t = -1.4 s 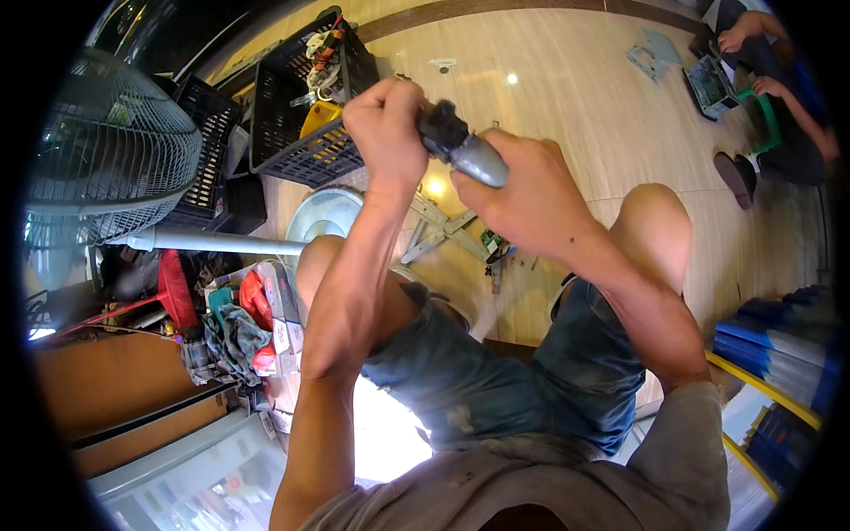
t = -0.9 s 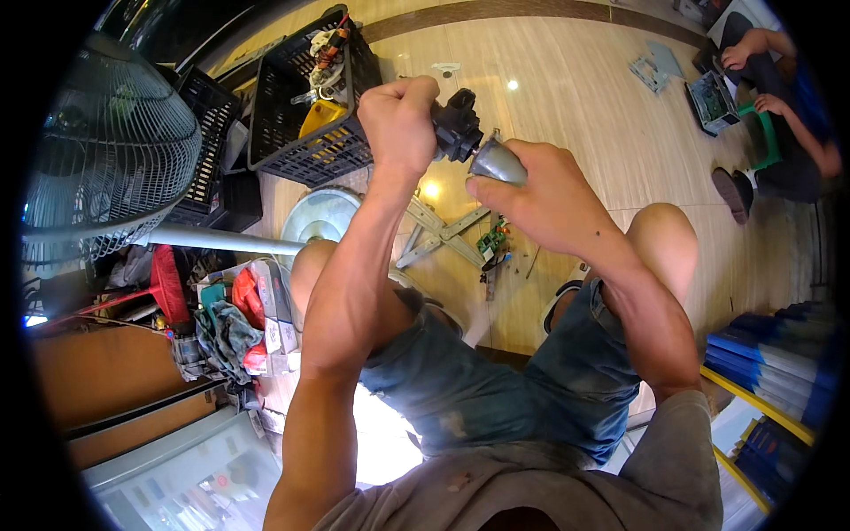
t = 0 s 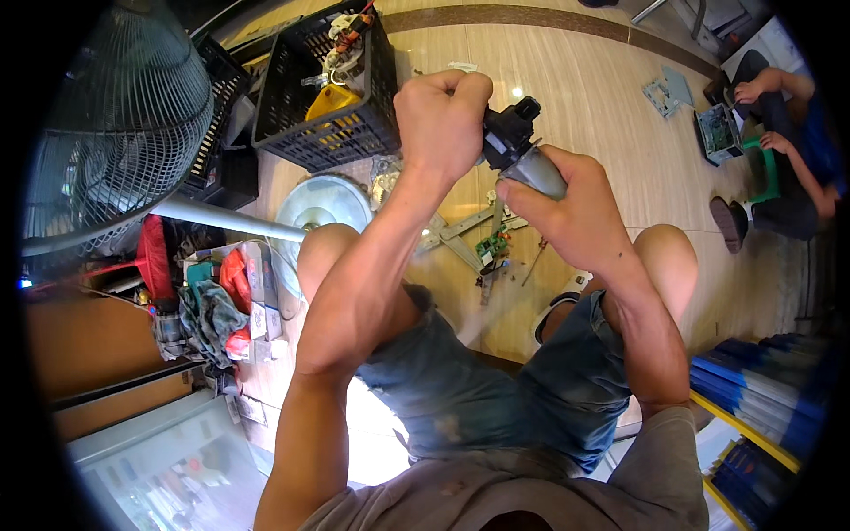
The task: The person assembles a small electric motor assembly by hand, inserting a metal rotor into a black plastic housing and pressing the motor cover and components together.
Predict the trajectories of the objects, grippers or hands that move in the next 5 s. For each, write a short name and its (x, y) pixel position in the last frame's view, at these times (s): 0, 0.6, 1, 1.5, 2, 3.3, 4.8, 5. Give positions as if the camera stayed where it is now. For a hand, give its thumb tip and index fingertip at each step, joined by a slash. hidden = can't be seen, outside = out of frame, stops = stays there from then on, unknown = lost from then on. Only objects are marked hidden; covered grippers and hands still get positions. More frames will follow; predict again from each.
electric motor with black gear housing and silver can: (518, 150) (515, 155) (513, 150) (532, 119) (517, 151) (553, 197) (568, 194) (558, 196)
left hand: (477, 80)/(473, 106) (475, 90)/(473, 116) (480, 83)/(482, 111) (559, 134)/(493, 48) (550, 188)/(513, 42) (588, 228)/(587, 99) (599, 232)/(590, 98) (591, 235)/(593, 106)
right hand: (511, 189)/(523, 188) (507, 193)/(521, 190) (511, 187)/(526, 188) (526, 164)/(538, 157) (565, 157)/(557, 125) (567, 115)/(545, 126) (580, 104)/(545, 147) (568, 108)/(541, 155)

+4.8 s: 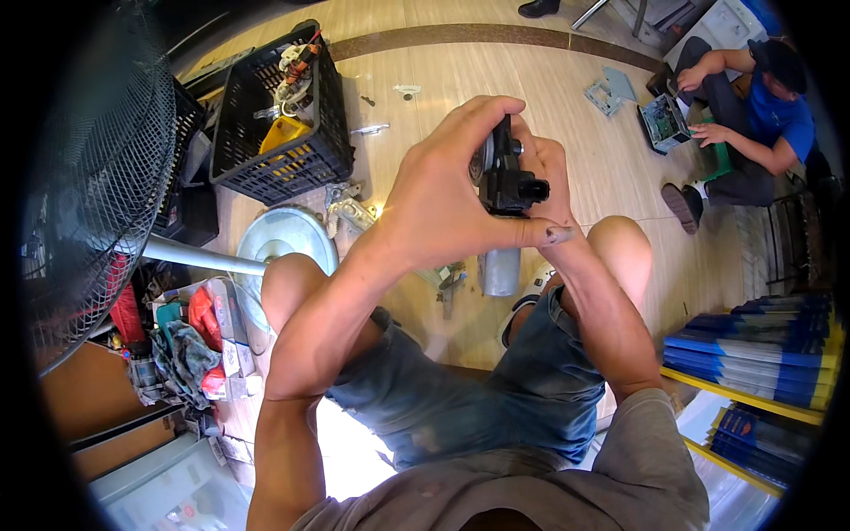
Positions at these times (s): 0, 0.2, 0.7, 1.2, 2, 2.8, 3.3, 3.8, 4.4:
electric motor with black gear housing and silver can: (505, 199) (495, 202) (489, 180) (475, 139) (502, 140) (551, 152) (537, 149) (543, 154) (526, 150)
left hand: (538, 229)/(515, 107) (531, 233)/(519, 114) (532, 195)/(487, 92) (489, 106)/(447, 80) (467, 96)/(496, 128) (531, 133)/(541, 168) (516, 131)/(517, 173) (524, 133)/(519, 167) (500, 112)/(519, 156)
right hand: (509, 114)/(481, 159) (498, 119)/(478, 167) (507, 114)/(487, 161) (460, 179)/(494, 118) (590, 90)/(532, 124) (617, 86)/(593, 80) (589, 91)/(569, 63) (596, 96)/(583, 75) (577, 88)/(566, 78)

